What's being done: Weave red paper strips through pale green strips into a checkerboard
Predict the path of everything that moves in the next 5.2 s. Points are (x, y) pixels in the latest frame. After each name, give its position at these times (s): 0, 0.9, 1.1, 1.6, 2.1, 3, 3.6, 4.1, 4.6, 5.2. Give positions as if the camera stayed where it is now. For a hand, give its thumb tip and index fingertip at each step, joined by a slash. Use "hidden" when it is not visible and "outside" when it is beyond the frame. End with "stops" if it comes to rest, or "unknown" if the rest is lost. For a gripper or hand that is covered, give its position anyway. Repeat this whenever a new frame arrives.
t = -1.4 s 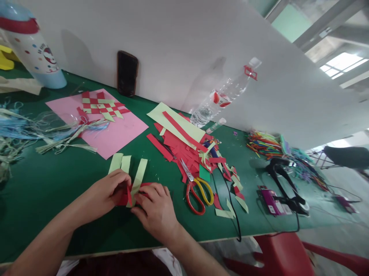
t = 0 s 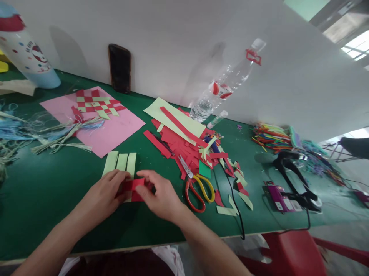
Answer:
right hand: (139, 184)/(136, 174) (132, 182)/(130, 182) (138, 161)/(134, 157) (134, 169)/(133, 169) (139, 177)/(135, 173) (138, 182)/(135, 179) (142, 185)/(140, 180) (136, 182)/(129, 179) (132, 182)/(131, 184) (136, 189)/(132, 182)

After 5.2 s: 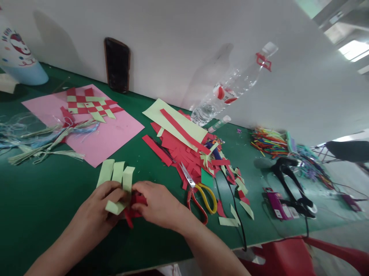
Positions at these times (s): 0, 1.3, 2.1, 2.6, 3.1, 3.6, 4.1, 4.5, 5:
partly woven red and pale green paper strips: (122, 195) (123, 197) (123, 198) (122, 197) (120, 205) (120, 203) (120, 204) (119, 203) (123, 195)
left hand: (122, 204)/(126, 199) (117, 203)/(132, 200) (114, 206)/(129, 203) (114, 207)/(129, 191) (119, 211)/(132, 199) (119, 209)/(125, 201) unknown
right hand: (134, 203)/(130, 195) (127, 183)/(122, 175) (141, 188)/(151, 193) (141, 211)/(136, 209) (136, 225)/(135, 230) (138, 222)/(132, 223) (138, 221)/(131, 218) (139, 201)/(141, 204) (130, 179)/(133, 170)

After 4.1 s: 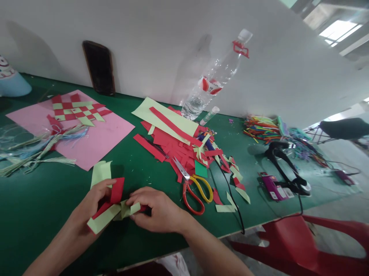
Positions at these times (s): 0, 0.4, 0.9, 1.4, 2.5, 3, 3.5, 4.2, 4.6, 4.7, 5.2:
partly woven red and pale green paper strips: (114, 202) (114, 201) (118, 194) (120, 195) (119, 195) (118, 193) (115, 192) stops
right hand: (134, 216)/(126, 214) (133, 197)/(136, 200) (124, 178)/(126, 169) (149, 193)/(137, 188) (142, 194)/(132, 193) (142, 193)/(133, 193) (143, 193)/(133, 193) (123, 222)/(120, 216) (129, 214)/(126, 200) (130, 211)/(127, 198) (123, 224)/(117, 215)

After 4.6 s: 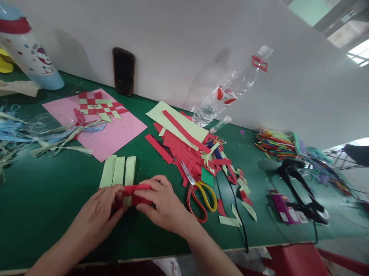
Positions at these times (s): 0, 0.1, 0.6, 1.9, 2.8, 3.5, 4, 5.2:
left hand: (124, 204)/(125, 194) (125, 203)/(126, 199) (123, 198)/(128, 185) (113, 203)/(129, 202) (108, 207)/(131, 198) (129, 198)/(125, 197) (125, 191)/(120, 200) (124, 206)/(130, 192)
right hand: (135, 208)/(132, 195) (136, 206)/(134, 193) (130, 217)/(125, 208) (132, 174)/(127, 175) (138, 187)/(126, 178) (133, 193)/(123, 187) (135, 219)/(124, 214) (148, 183)/(134, 179)

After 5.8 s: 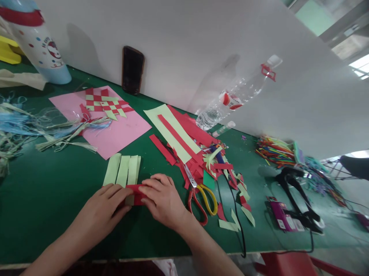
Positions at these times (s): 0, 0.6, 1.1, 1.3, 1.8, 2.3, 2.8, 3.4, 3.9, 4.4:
partly woven red and pale green paper strips: (128, 184) (124, 184) (123, 185) (124, 184) (122, 185) stops
left hand: (128, 202)/(132, 197) (123, 213)/(135, 203) (111, 205)/(117, 193) (119, 200)/(118, 191) (118, 198)/(117, 186) (111, 197)/(118, 187) (118, 199)/(120, 192) (118, 198)/(116, 187) (110, 199)/(120, 191) (109, 197)/(119, 189)
right hand: (142, 197)/(138, 189) (140, 191)/(131, 181) (133, 193)/(131, 179) (128, 184)/(127, 169) (131, 172)/(124, 174) (132, 202)/(124, 208) (127, 175)/(122, 171) (130, 172)/(123, 171) (126, 204)/(117, 209) (126, 192)/(117, 197)

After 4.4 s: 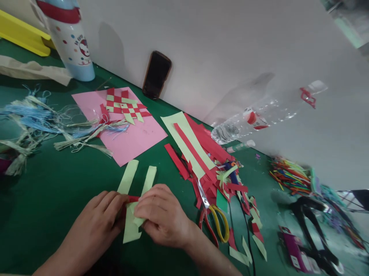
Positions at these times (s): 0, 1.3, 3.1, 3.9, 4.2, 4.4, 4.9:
partly woven red and pale green paper strips: (134, 199) (138, 200) (140, 188) (141, 185) (138, 189) stops
left hand: (120, 210)/(131, 203) (131, 212)/(132, 195) (133, 201)/(130, 190) (138, 198)/(136, 181) (144, 192)/(147, 171) (143, 192)/(147, 173) (144, 191)/(146, 174)
right hand: (142, 213)/(133, 218) (157, 186)/(152, 171) (154, 189)/(144, 188) (159, 184)/(149, 182) (162, 175)/(155, 171) (161, 173)/(155, 170) (158, 177)/(154, 171)

